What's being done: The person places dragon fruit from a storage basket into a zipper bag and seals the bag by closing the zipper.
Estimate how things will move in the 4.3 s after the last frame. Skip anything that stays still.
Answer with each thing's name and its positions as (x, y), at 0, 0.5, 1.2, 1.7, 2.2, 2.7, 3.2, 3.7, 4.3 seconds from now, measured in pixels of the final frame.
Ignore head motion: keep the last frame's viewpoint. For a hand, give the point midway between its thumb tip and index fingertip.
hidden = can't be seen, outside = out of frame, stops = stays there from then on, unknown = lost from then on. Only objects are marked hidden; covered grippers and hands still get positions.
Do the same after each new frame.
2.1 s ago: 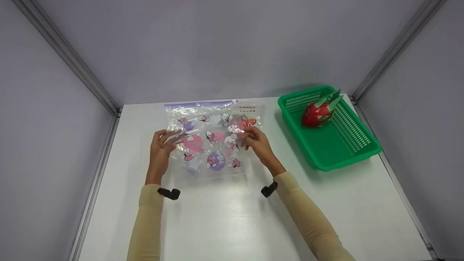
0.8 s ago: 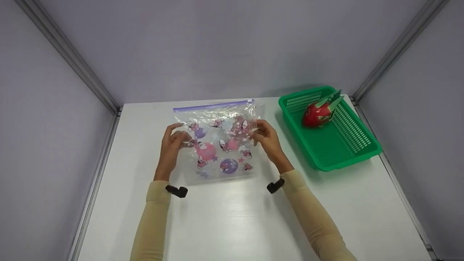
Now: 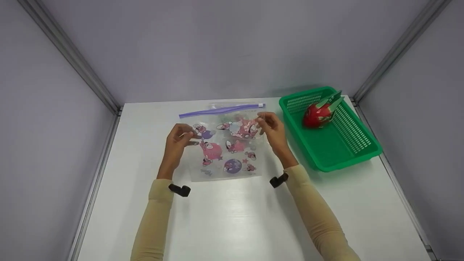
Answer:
clear cartoon-print bag with purple zipper: (225, 142) (228, 143) (234, 143) (233, 144) (233, 147) (234, 150) (233, 150) (233, 149) (227, 150)
left hand: (194, 129) (198, 130) (202, 126) (195, 124) (225, 125) (231, 125) stops
right hand: (259, 117) (264, 114) (264, 116) (264, 117) (259, 121) (258, 124) (254, 127) (256, 126) (243, 131)

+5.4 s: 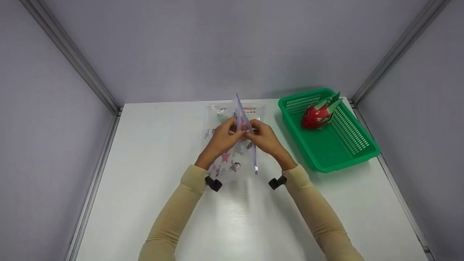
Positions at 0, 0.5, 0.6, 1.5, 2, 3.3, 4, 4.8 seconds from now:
clear cartoon-print bag with purple zipper: (232, 146) (232, 146) (232, 146) (227, 139) (227, 136) (225, 143) stops
left hand: (244, 128) (241, 126) (241, 126) (223, 125) (215, 123) (222, 124) (225, 124) (228, 125)
right hand: (243, 130) (245, 126) (246, 126) (260, 123) (265, 124) (257, 129) stops

